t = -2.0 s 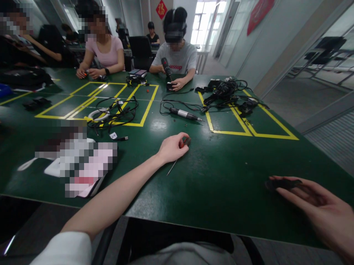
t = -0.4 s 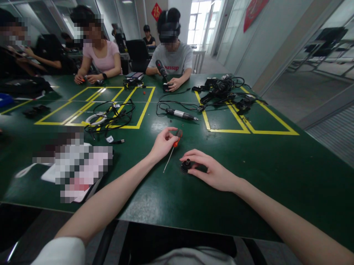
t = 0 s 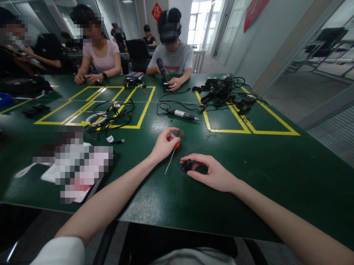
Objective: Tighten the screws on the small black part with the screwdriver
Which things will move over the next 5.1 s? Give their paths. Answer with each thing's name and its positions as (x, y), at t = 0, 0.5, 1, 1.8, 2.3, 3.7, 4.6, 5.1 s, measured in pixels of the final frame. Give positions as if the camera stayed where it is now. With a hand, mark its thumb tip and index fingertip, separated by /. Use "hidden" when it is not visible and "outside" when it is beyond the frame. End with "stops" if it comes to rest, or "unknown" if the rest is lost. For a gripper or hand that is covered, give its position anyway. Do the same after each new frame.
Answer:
orange and black screwdriver: (176, 146) (177, 148) (177, 147) (179, 150) (190, 148) (208, 144) (214, 138) (212, 139)
left hand: (179, 138)/(179, 131) (180, 139)/(180, 132) (180, 139)/(180, 132) (183, 141)/(183, 133) (196, 141)/(191, 123) (188, 176)/(192, 168) (196, 177)/(191, 163) (188, 174)/(188, 162)
right hand: (186, 172)/(178, 165) (183, 172)/(178, 166) (184, 174)/(182, 166) (187, 175)/(179, 158) (201, 139)/(197, 133) (196, 139)/(199, 141) (198, 129)/(215, 136) (197, 137)/(204, 140)

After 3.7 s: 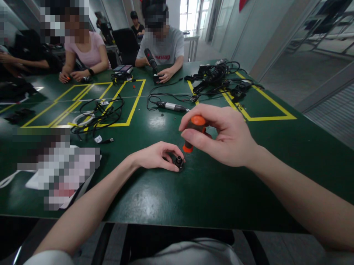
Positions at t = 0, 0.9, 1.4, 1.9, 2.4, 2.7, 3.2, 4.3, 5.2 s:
orange and black screwdriver: (191, 138) (199, 130) (196, 132) (195, 134) (200, 135) (201, 138) (206, 131) (206, 132) (201, 133)
left hand: (179, 172)/(184, 162) (188, 172)/(183, 158) (180, 169)/(180, 157) (180, 170)/(182, 156) (182, 169)/(181, 160) (182, 168)/(183, 158) (180, 168)/(187, 155) (181, 169)/(185, 154) (179, 169)/(184, 154)
right hand: (177, 133)/(183, 135) (180, 123)/(200, 128) (179, 131)/(189, 134) (190, 140)/(178, 132) (192, 114)/(197, 133) (196, 116)/(200, 136) (206, 104)/(202, 126) (208, 98)/(202, 131) (198, 113)/(196, 134)

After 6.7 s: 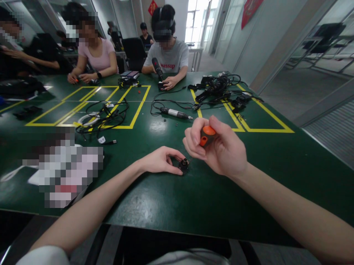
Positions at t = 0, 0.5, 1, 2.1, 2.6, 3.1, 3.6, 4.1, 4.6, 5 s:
orange and black screwdriver: (205, 138) (208, 139) (210, 140) (212, 141) (209, 141) (208, 142) (210, 140) (209, 138) (206, 138) (209, 139)
right hand: (210, 106)/(200, 143) (210, 104)/(204, 139) (209, 107)/(207, 139) (211, 109)/(208, 141) (209, 117)/(205, 144) (213, 120)/(207, 138) (215, 111)/(202, 140) (212, 109)/(206, 147) (209, 120)/(201, 144) (221, 109)/(204, 147)

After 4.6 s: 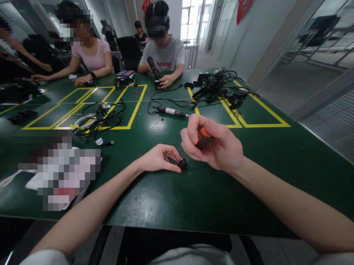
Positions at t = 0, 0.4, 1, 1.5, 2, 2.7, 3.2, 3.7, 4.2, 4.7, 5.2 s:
orange and black screwdriver: (201, 135) (205, 137) (203, 137) (205, 136) (202, 139) (202, 139) (206, 138) (197, 144) (198, 141) (204, 140) (201, 139)
left hand: (181, 174)/(181, 162) (181, 172)/(184, 162) (180, 170)/(186, 161) (186, 176)/(185, 161) (187, 174)/(186, 163) (188, 175)/(185, 161) (188, 174)/(185, 163) (188, 178)/(186, 162) (184, 174)/(182, 164) (181, 173)/(182, 162) (181, 169)/(186, 157)
right hand: (203, 117)/(197, 142) (215, 106)/(200, 145) (206, 109)/(201, 150) (209, 111)/(201, 139) (209, 111)/(202, 152) (206, 116)/(199, 143) (220, 118)/(204, 147) (173, 152)/(180, 154) (182, 157)/(184, 155) (187, 160)/(189, 155) (188, 159)/(190, 154)

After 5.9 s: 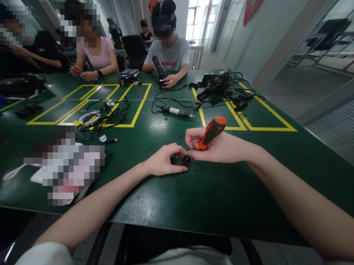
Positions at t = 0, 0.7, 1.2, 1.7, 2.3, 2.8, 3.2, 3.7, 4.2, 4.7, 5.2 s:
orange and black screwdriver: (208, 138) (207, 138) (206, 134) (199, 132) (200, 133) (201, 133) (205, 134) stops
right hand: (189, 155)/(195, 151) (188, 152)/(194, 149) (189, 149)/(193, 144) (190, 149)/(192, 145) (190, 149)/(192, 146) (190, 149)/(191, 145) (192, 151)/(194, 145) (194, 150)/(194, 145) stops

